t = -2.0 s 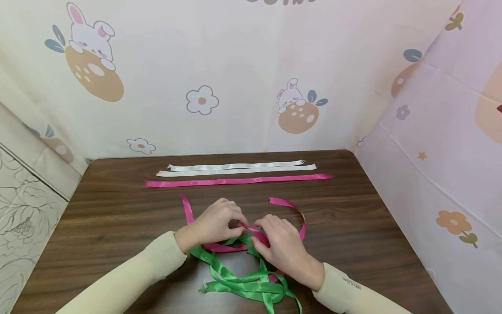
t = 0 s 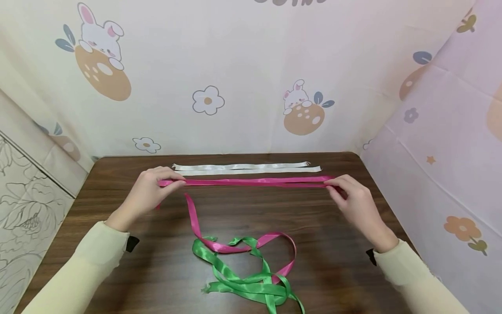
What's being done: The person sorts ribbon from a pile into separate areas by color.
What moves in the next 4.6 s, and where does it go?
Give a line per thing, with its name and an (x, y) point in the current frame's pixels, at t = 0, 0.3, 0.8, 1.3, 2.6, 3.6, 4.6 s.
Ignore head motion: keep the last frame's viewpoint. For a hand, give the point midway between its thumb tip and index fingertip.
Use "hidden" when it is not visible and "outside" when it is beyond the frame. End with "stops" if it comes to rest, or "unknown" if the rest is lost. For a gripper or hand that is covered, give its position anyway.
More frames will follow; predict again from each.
left hand: (191, 184) (183, 181) (178, 179) (179, 184) (180, 188) (172, 180) (192, 192)
right hand: (336, 188) (340, 182) (336, 180) (330, 182) (328, 184) (337, 179) (321, 186)

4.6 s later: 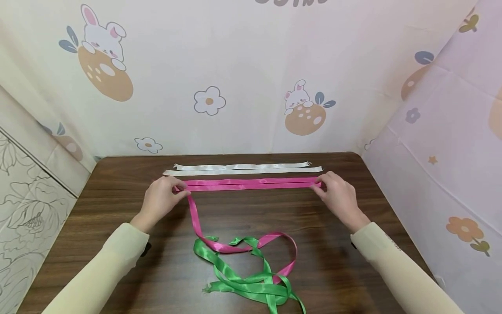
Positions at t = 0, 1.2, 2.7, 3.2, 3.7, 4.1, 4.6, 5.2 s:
pink satin ribbon: (242, 249) (233, 249) (236, 238) (240, 224) (242, 209) (244, 199) (245, 191) (247, 190)
left hand: (194, 192) (225, 246) (223, 240) (210, 224) (192, 213) (179, 204) (163, 195) (166, 192)
right hand: (322, 186) (249, 249) (262, 243) (278, 229) (303, 214) (320, 202) (338, 189) (345, 184)

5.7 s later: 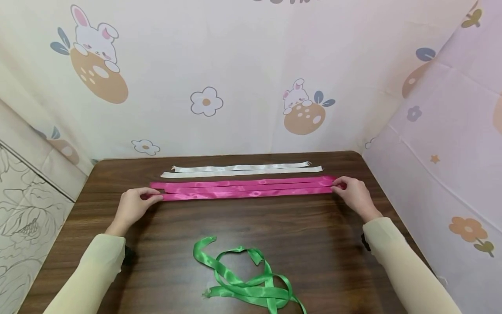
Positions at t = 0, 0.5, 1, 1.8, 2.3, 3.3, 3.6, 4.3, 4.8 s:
left hand: (166, 197) (167, 198) (164, 196) (159, 192) (162, 193) (192, 207) (201, 215) (214, 233) (225, 246)
right hand: (341, 188) (340, 189) (344, 188) (347, 187) (352, 184) (313, 199) (300, 205) (283, 220) (271, 235)

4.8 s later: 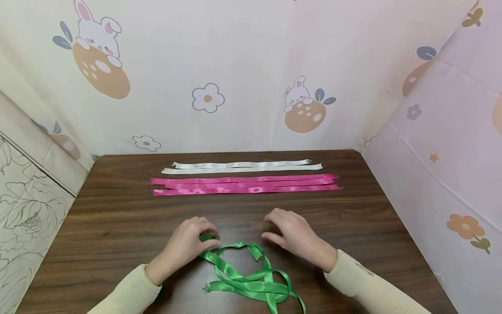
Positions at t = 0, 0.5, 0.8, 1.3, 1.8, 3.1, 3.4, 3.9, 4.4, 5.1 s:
green satin ribbon: (246, 278) (246, 278) (246, 279) (244, 277) (242, 233) (255, 218) (263, 214) (262, 211) (258, 206) (251, 207)
green satin ribbon: (231, 281) (231, 281) (231, 281) (231, 281) (239, 288) (195, 262) (197, 254) (190, 247) (185, 243) (185, 243)
left hand: (226, 242) (235, 250) (236, 251) (236, 248) (235, 244) (209, 233) (201, 230) (188, 226) (174, 214) (166, 218)
right hand: (271, 231) (255, 246) (250, 250) (249, 244) (265, 226) (356, 203) (368, 201) (376, 199) (372, 199) (355, 202)

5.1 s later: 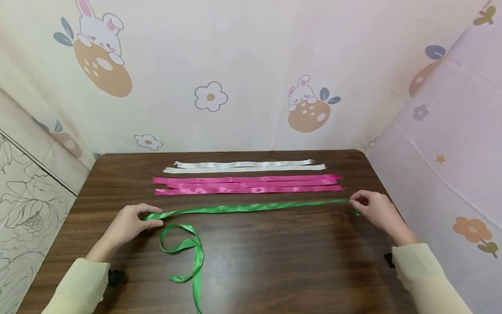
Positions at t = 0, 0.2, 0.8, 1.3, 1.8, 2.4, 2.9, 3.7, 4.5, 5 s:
green satin ribbon: (187, 243) (187, 243) (187, 243) (187, 243) (187, 243) (187, 243) (187, 243) (187, 243) (204, 247) (220, 225)
left hand: (168, 218) (166, 215) (161, 210) (160, 212) (159, 212) (157, 206) (176, 209) (190, 230) (216, 236) (226, 224)
right hand: (359, 204) (357, 203) (355, 204) (356, 201) (359, 198) (365, 197) (358, 197) (297, 215) (256, 238) (248, 235)

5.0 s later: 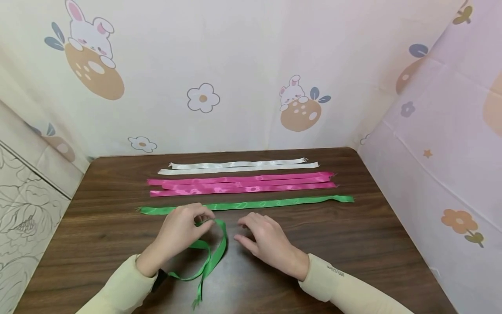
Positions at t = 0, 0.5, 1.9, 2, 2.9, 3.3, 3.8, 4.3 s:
green satin ribbon: (215, 224) (228, 219) (238, 211) (239, 211) (243, 207) (243, 209) (244, 212) (244, 214)
left hand: (221, 223) (231, 220) (204, 221) (199, 220) (165, 213) (160, 215) (161, 221) (160, 220)
right hand: (242, 233) (239, 222) (291, 205) (296, 204) (335, 198) (339, 200) stops

